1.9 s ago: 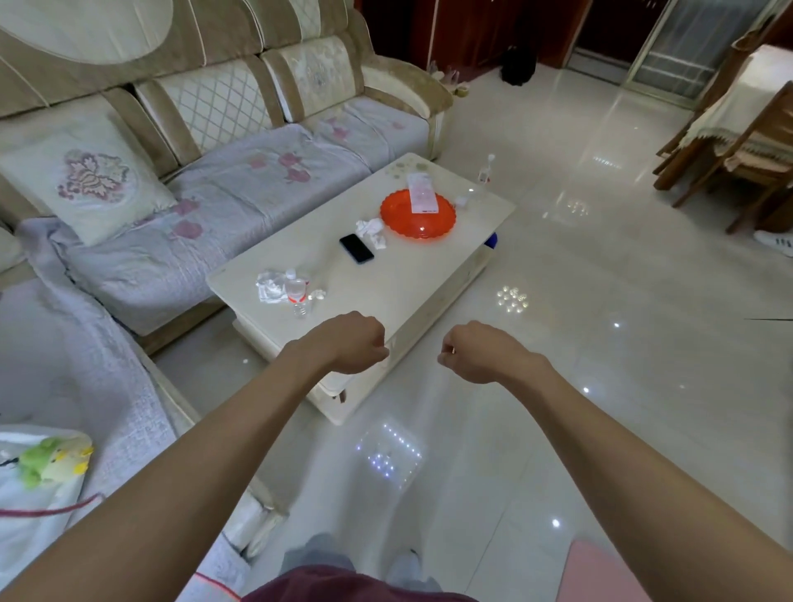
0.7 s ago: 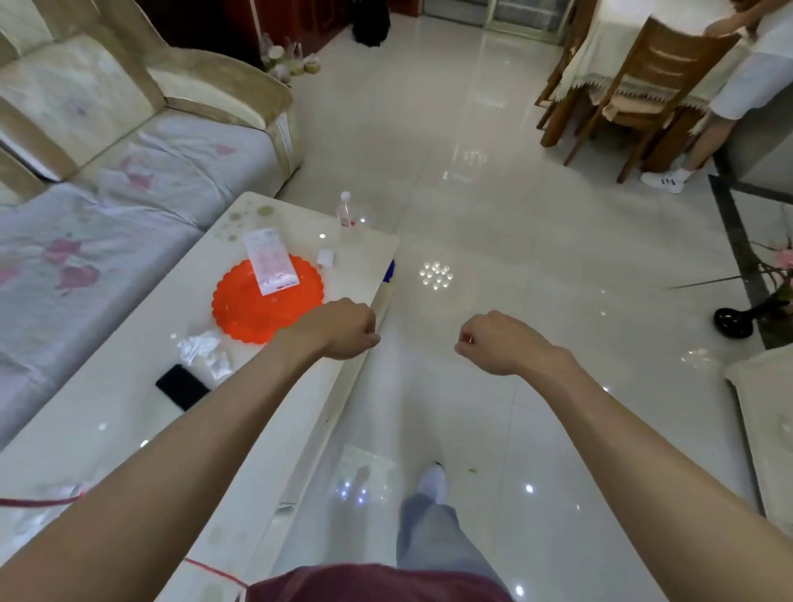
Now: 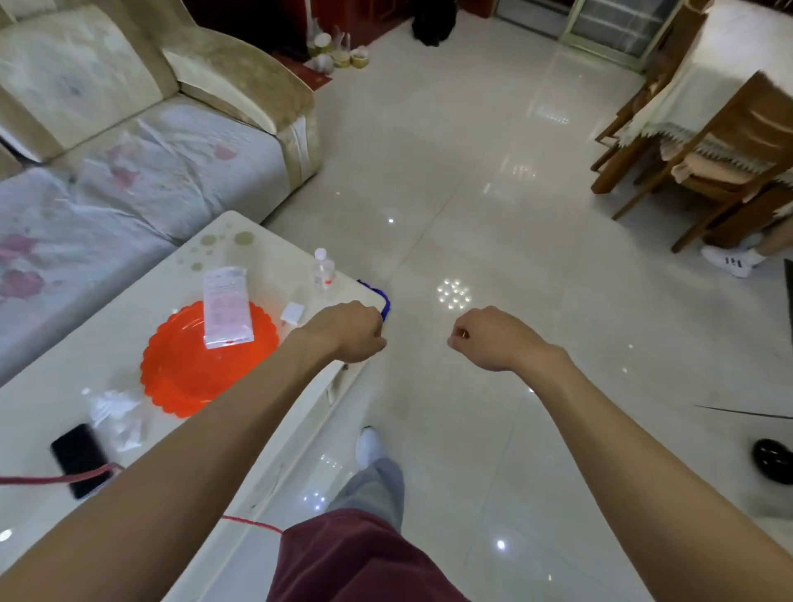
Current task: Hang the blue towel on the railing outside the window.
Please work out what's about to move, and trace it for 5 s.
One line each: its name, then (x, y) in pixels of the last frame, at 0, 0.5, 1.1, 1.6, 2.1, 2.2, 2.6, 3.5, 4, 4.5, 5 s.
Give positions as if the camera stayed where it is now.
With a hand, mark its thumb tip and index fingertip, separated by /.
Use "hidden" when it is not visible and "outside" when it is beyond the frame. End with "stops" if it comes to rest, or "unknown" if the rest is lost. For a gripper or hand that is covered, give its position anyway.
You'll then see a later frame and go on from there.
dark blue towel: (383, 300) (383, 300) (383, 300) (383, 300) (383, 300) (383, 300) (383, 300) (365, 312) (374, 267) (361, 198) (389, 166)
left hand: (380, 336)/(365, 342) (426, 200)/(416, 208) (425, 138)/(418, 151) (380, 140)/(378, 155) (358, 176)/(364, 187) (365, 184)/(372, 193) (374, 233)/(377, 235) (378, 308)/(380, 309) (364, 284)/(364, 287) (341, 217)/(348, 208) (381, 232)/(380, 232)
right hand: (452, 335)/(462, 346) (471, 205)/(477, 215) (458, 130)/(461, 137) (409, 122)/(416, 128) (373, 148)/(380, 144) (371, 156)/(377, 149) (375, 213)/(379, 215) (380, 309)/(365, 308) (382, 265)/(377, 258) (372, 206)/(334, 206) (396, 189)/(368, 198)

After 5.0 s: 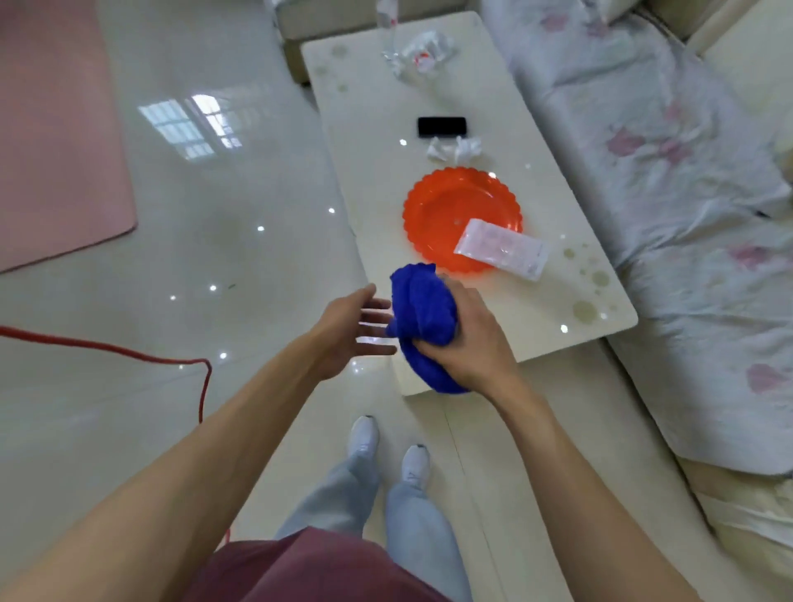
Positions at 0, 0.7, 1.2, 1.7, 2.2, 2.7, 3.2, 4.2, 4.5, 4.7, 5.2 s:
dark blue towel: (425, 320) (37, 347) outside outside outside outside outside outside outside outside outside
left hand: (376, 291)/(392, 312) outside outside outside outside outside outside outside outside outside outside
right hand: (408, 337)/(419, 290) (63, 375)/outside outside outside outside outside outside outside outside outside outside

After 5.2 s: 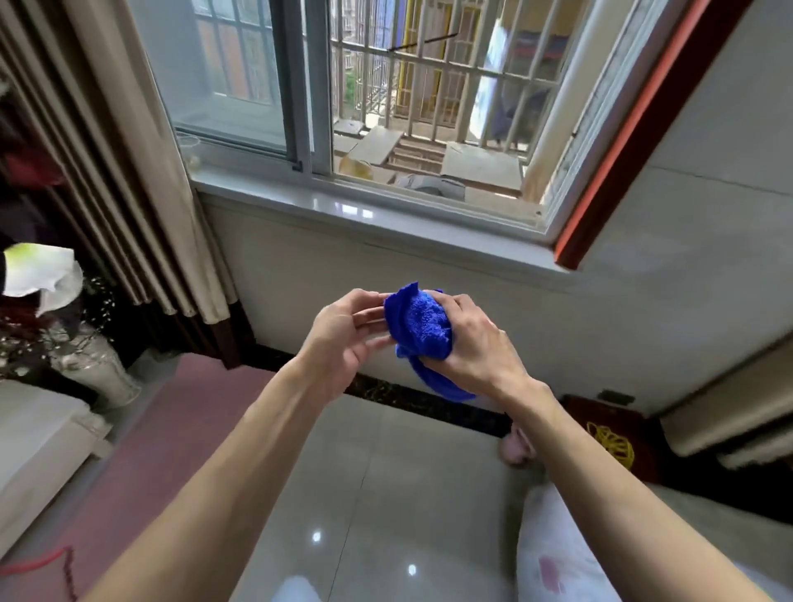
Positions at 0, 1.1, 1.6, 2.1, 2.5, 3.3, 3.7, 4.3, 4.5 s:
dark blue towel: (420, 330) (436, 116) (447, 64) (450, 14) outside outside outside outside outside
left hand: (380, 300)/(397, 302) (415, 87)/(425, 88) (431, 34)/(440, 36) outside outside outside outside outside outside
right hand: (409, 351)/(424, 289) (426, 122)/(442, 97) (440, 68)/(452, 55) (439, 19)/(456, 4) outside outside outside outside outside

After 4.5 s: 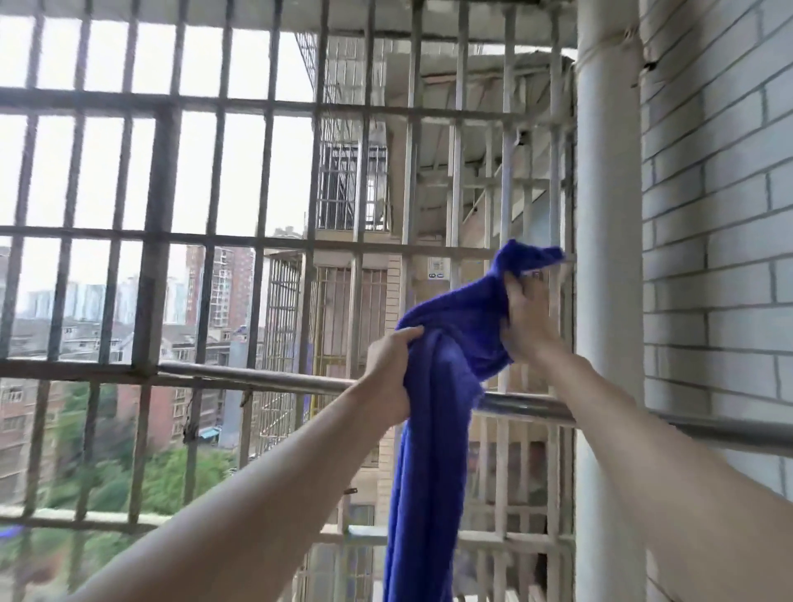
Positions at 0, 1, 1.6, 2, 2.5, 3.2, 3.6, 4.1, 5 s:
dark blue towel: (440, 397) (470, 488) (512, 508) (488, 519) (498, 535) (502, 540) (494, 547) (504, 559) (504, 559)
left hand: (431, 334)/(437, 340) (421, 343)/(417, 348) (373, 341)/(367, 365) (368, 370)/(366, 366) (366, 355)/(369, 352) (369, 365)/(378, 359) (356, 368)/(368, 363) (381, 385)/(395, 389) outside
right hand: (505, 317)/(503, 276) (545, 324)/(545, 335) (645, 333)/(643, 353) (631, 346)/(625, 338) (639, 359)/(636, 356) (659, 373)/(651, 376) (664, 378)/(657, 379) (587, 386)/(573, 391) outside

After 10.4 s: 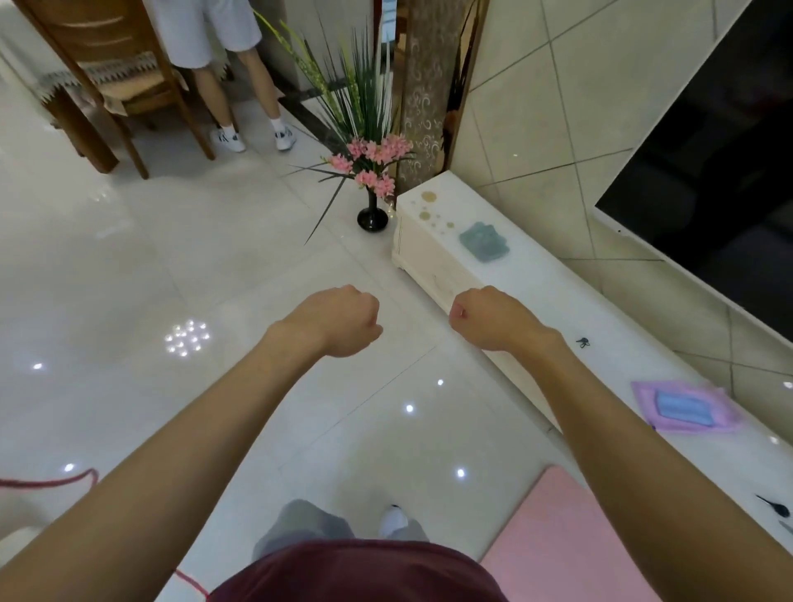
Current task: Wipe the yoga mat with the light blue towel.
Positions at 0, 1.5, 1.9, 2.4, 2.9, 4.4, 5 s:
small light blue-green towel: (483, 242) (483, 242) (483, 242) (483, 242) (485, 231) (420, 329) (519, 565)
left hand: (376, 320)/(363, 321) (445, 130)/(438, 136) (463, 157)/(458, 163) (468, 198)/(469, 201) (458, 203)/(458, 208) (463, 315)/(449, 318) (584, 542)/(573, 554)
right hand: (461, 316)/(464, 327) (471, 157)/(468, 164) (480, 182)/(479, 186) (469, 238)/(476, 235) (479, 235)/(478, 235) (387, 341)/(428, 328) (459, 600)/(521, 583)

